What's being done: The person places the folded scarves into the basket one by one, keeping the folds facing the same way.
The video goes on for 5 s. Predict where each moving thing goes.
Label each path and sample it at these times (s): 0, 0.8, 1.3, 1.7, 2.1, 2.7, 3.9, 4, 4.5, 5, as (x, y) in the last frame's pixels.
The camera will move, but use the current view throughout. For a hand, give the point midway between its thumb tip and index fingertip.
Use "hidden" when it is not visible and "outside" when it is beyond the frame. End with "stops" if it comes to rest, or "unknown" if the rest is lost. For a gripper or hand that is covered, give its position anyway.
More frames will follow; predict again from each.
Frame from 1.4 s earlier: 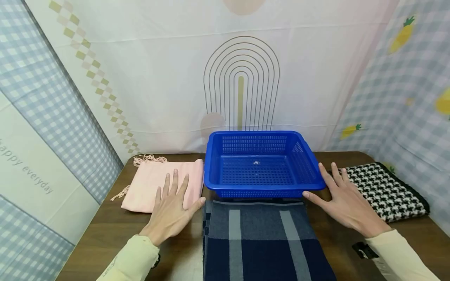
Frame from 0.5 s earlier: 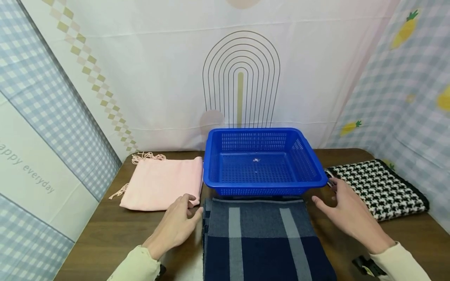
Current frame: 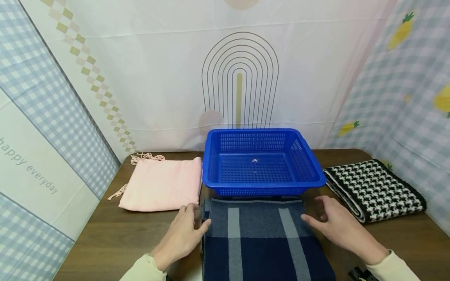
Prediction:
navy and grey plaid scarf: (262, 245) (262, 245) (261, 245) (261, 244) (261, 244) (263, 245) (273, 242) (274, 240) (276, 227) (276, 213)
left hand: (206, 212) (212, 220) (212, 225) (213, 231) (213, 230) (213, 230) (213, 225) (214, 224) (214, 213) (217, 197)
right hand: (310, 206) (301, 222) (303, 225) (302, 225) (303, 226) (307, 224) (325, 219) (327, 218) (328, 208) (328, 195)

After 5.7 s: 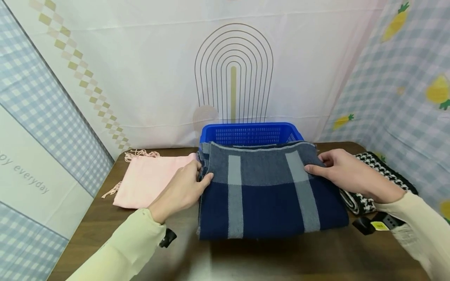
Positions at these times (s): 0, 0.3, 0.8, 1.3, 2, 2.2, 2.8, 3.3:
navy and grey plaid scarf: (266, 187) (266, 180) (265, 170) (263, 161) (260, 153) (259, 151) (258, 149) (256, 154)
left hand: (208, 176) (209, 168) (210, 158) (211, 144) (211, 133) (212, 131) (214, 128) (220, 142)
right hand: (316, 169) (310, 164) (312, 151) (309, 144) (301, 137) (298, 134) (293, 133) (289, 138)

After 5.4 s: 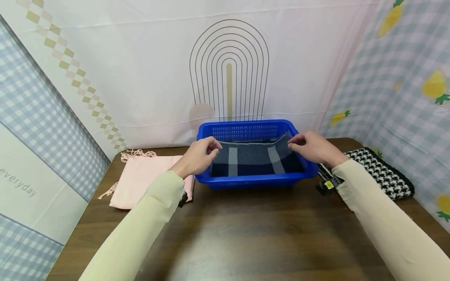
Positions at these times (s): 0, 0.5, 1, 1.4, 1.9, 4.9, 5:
black and white houndstooth scarf: (376, 170) (376, 170) (376, 170) (376, 170) (376, 170) (355, 186) (356, 186)
left hand: (221, 149) (220, 155) (241, 162) (270, 170) (303, 169) (328, 191) (329, 191)
right hand: (289, 145) (305, 150) (327, 152) (354, 149) (382, 148) (380, 184) unknown

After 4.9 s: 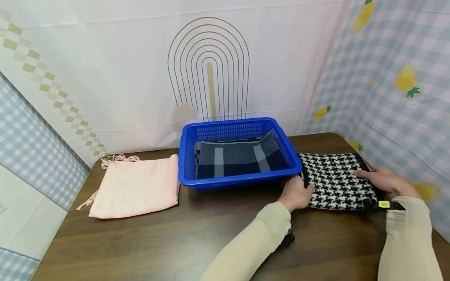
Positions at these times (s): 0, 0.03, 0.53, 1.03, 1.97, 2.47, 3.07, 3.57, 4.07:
black and white houndstooth scarf: (336, 180) (337, 180) (344, 175) (348, 173) (341, 158) (342, 156) (318, 150) (292, 145) (269, 145)
left hand: (312, 186) (312, 186) (314, 175) (322, 176) (311, 161) (305, 156) (281, 149) (259, 143) (238, 144)

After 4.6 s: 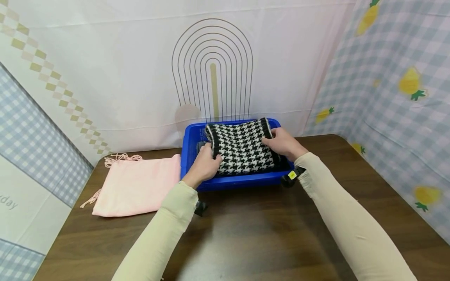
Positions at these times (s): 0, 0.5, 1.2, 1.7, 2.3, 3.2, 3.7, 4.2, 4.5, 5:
black and white houndstooth scarf: (241, 147) (236, 155) stops
left hand: (217, 147) (208, 153) (206, 157) (211, 150) (193, 156) (136, 168) (125, 174) (117, 182) (113, 184) (110, 184)
right hand: (267, 135) (261, 143) (260, 152) (259, 145) (235, 151) (176, 194) (167, 194) (170, 186) stops

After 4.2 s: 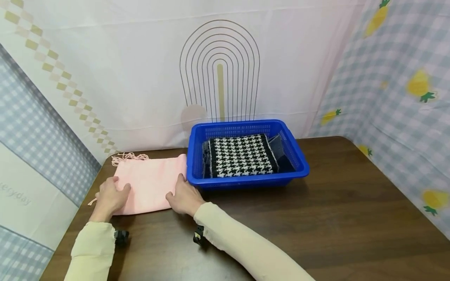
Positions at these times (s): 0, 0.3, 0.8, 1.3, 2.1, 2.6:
pink fringed scarf: (148, 184) (147, 184) (146, 185) (143, 185) (137, 183) (142, 169)
left hand: (124, 181) (120, 182) (118, 182) (116, 180) (110, 169) (111, 156)
right hand: (176, 185) (177, 183) (175, 185) (171, 181) (161, 176) (169, 163)

